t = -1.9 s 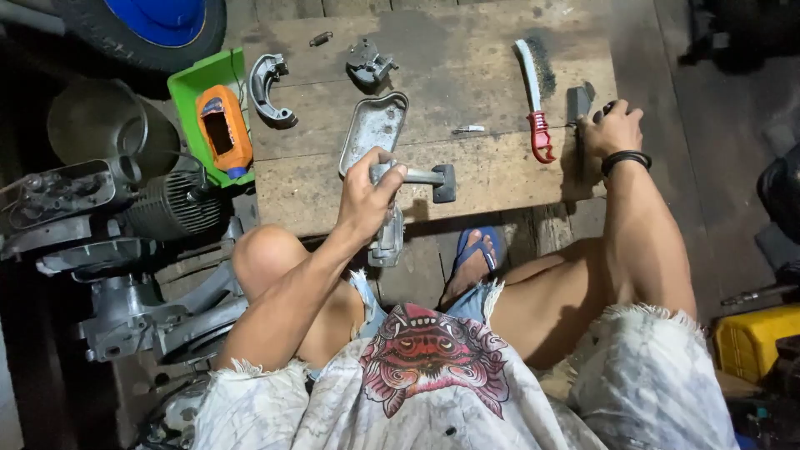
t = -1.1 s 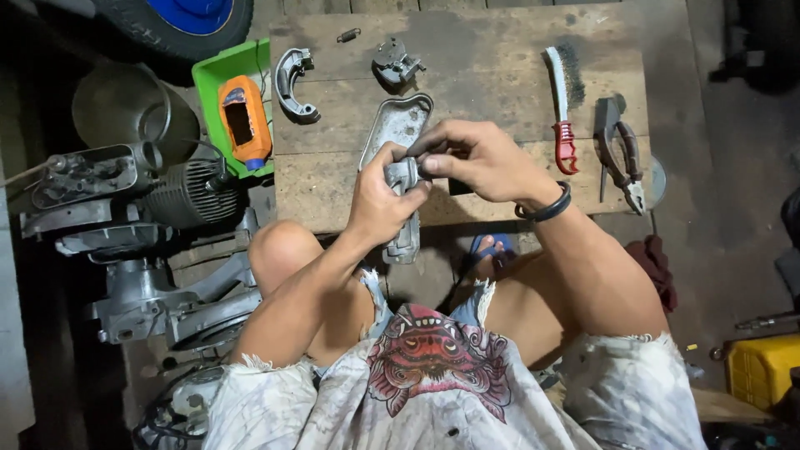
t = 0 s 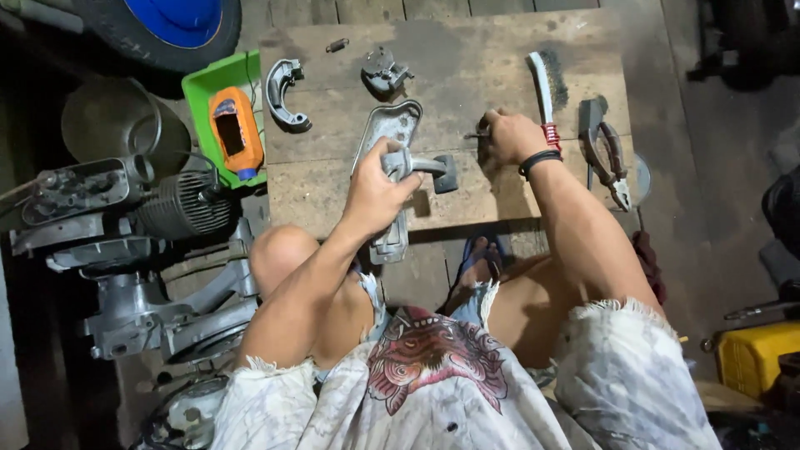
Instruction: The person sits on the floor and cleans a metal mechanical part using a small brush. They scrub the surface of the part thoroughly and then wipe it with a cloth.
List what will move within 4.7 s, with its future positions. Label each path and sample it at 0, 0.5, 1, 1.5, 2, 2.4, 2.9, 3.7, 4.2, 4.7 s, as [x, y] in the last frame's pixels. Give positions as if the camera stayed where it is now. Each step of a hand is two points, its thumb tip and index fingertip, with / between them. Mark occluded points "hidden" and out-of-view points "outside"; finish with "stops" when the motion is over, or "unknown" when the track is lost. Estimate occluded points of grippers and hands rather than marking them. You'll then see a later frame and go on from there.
grey metal brake pedal assembly: [398, 194] [367, 182] [354, 175] [367, 186] [367, 186] [367, 190] [371, 191] stops
small thin metal wire brush: [476, 135] [430, 87] [398, 129] [415, 143] [416, 154] [417, 150] [419, 151] [421, 151] [425, 146] [426, 143]
left hand: [419, 177]/[404, 157] [388, 162]/[376, 141] [385, 158]/[371, 135] [395, 174]/[383, 148] [394, 177]/[385, 148] [398, 184]/[389, 155] [398, 180]/[389, 152] [400, 177]/[395, 150] stops
right hand: [488, 146]/[489, 126] [434, 88]/[434, 84] [394, 125]/[390, 112] [408, 136]/[406, 134] [402, 154]/[406, 151] [401, 149]/[403, 147] [405, 150]/[408, 148] [405, 150]/[412, 149] [413, 143]/[416, 145] [414, 141]/[416, 141]

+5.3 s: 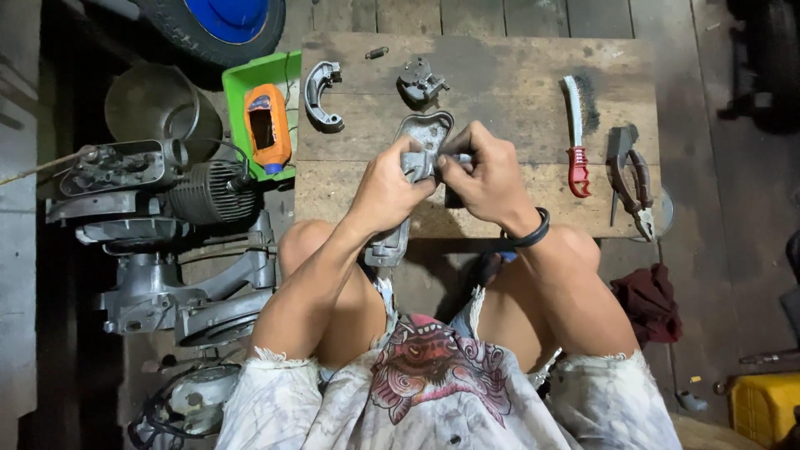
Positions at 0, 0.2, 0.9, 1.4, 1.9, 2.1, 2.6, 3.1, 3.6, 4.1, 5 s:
small thin metal wire brush: [458, 159] [458, 158] [460, 156] [460, 157] [462, 161] [465, 160] [463, 164] [465, 156] [465, 152] [478, 131] [452, 152]
right hand: [443, 156]/[448, 155] [447, 156]/[451, 155] [445, 155]/[448, 152] [445, 154]/[447, 153] [446, 160]/[448, 159] [451, 158]/[453, 157] [447, 163]/[453, 162] [448, 154]/[450, 150] [450, 148]/[450, 146] [472, 131]/[474, 121] [451, 150]/[454, 148]

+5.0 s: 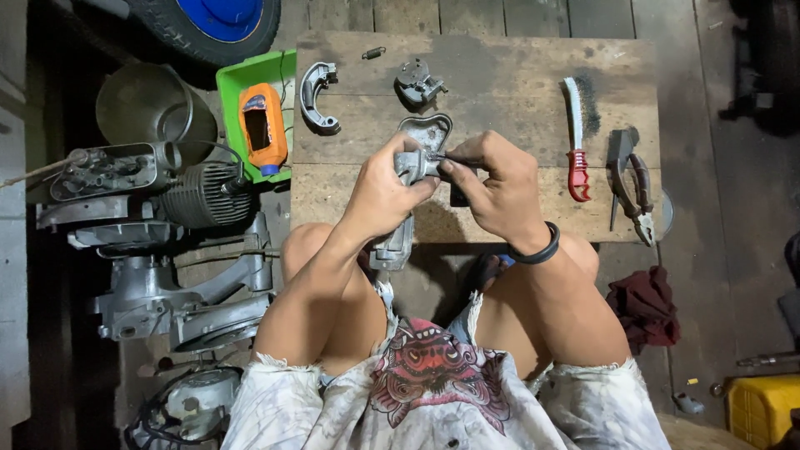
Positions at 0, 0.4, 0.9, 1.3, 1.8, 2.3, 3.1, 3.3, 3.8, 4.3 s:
small thin metal wire brush: [450, 160] [445, 173] [444, 171] [441, 177] [440, 184] [443, 167] [465, 155] [462, 158] [461, 159] [446, 177]
left hand: [431, 182]/[421, 157] [433, 183]/[424, 158] [433, 185]/[424, 160] [432, 187]/[421, 156] [429, 188]/[426, 163] [431, 185]/[424, 161] [438, 191]/[426, 161] [438, 193]/[428, 167] [435, 184]/[423, 159] [400, 136]/[421, 143]
right hand: [449, 158]/[452, 156] [444, 166]/[441, 165] [447, 166]/[447, 162] [443, 172]/[442, 172] [445, 180]/[442, 180] [449, 164]/[447, 160] [453, 150]/[454, 148] [447, 153]/[451, 153] [450, 154]/[454, 151] [440, 173]/[443, 168]

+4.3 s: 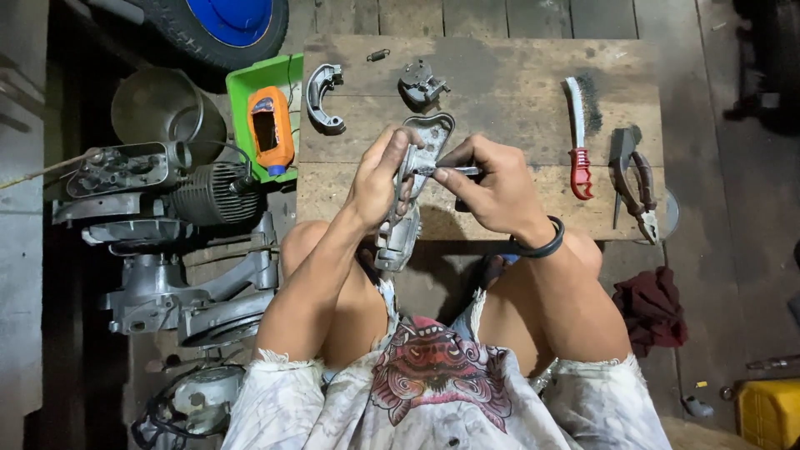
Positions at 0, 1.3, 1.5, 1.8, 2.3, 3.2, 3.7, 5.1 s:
small thin metal wire brush: [448, 171] [455, 167] [453, 161] [458, 161] [457, 163] [449, 155] [451, 156] [450, 168]
right hand: [441, 167]/[444, 162] [442, 164]/[450, 165] [440, 157]/[444, 154] [439, 163]/[445, 160] [444, 163]/[450, 161] [447, 154]/[447, 147] [455, 155]/[456, 154] [444, 158]/[444, 158]

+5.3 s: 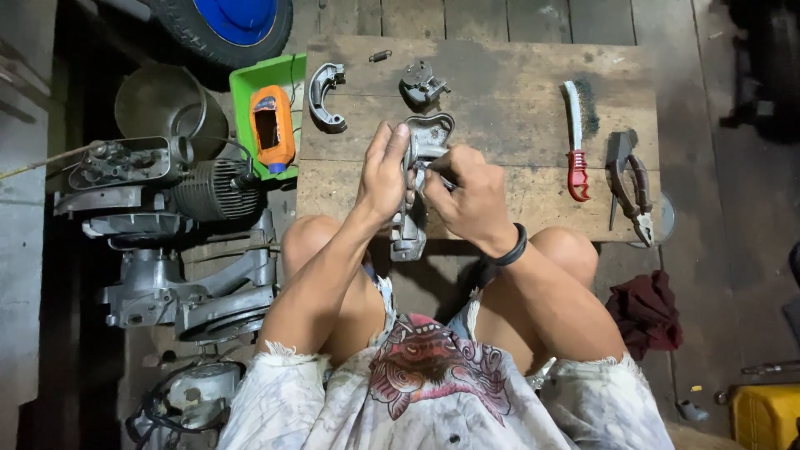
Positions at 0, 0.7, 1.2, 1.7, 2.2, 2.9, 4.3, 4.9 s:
grey metal brake pedal assembly: [412, 190] [412, 183] [412, 181] [411, 181] [408, 182] [409, 181] [411, 173] [412, 174]
small thin metal wire brush: [439, 176] [435, 158] [415, 156] [413, 159] [409, 160] [412, 158] [435, 159] [442, 139]
left hand: [405, 125]/[411, 146] [394, 119]/[401, 139] [387, 121]/[394, 126] [396, 120]/[401, 128] [391, 118]/[385, 113] [382, 128]/[371, 120] [366, 112]/[380, 120] [373, 106]/[384, 122]
right hand: [430, 170]/[434, 169] [443, 152]/[439, 140] [421, 168]/[426, 160] [420, 171]/[426, 167] [416, 168]/[420, 161] [422, 168]/[424, 161] [440, 156]/[436, 150] [453, 146]/[447, 141]

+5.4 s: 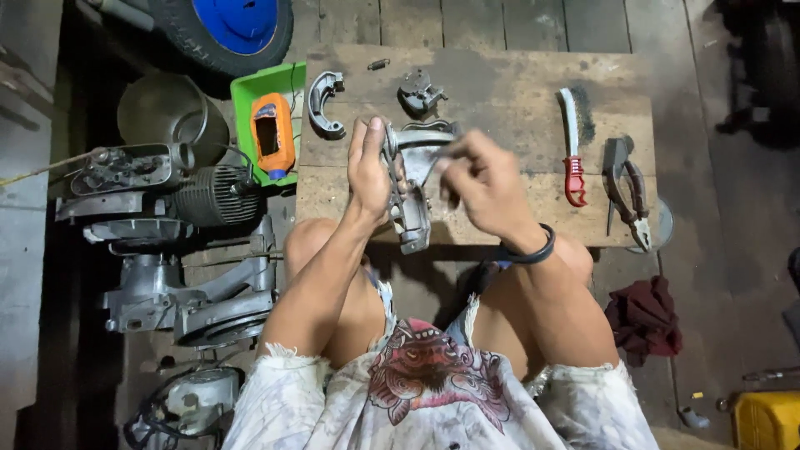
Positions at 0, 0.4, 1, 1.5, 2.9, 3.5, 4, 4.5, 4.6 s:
small thin metal wire brush: [440, 162] [424, 140] [428, 150] [430, 134] [430, 153] [446, 147] [438, 154] [420, 157] [442, 149]
left hand: [379, 115]/[379, 112] [375, 119]/[388, 130] [383, 119]/[394, 136] [375, 119]/[386, 135] [377, 135]/[387, 131] [379, 135]/[391, 135] [389, 144]/[396, 142] [380, 143]/[391, 139] [377, 146]/[387, 143]
right hand: [441, 161]/[437, 153] [441, 151]/[436, 141] [434, 159]/[429, 150] [448, 145]/[439, 137] [441, 155]/[438, 146] [451, 150]/[449, 149] [452, 155]/[453, 157] [429, 168]/[431, 156] [447, 154]/[451, 146]

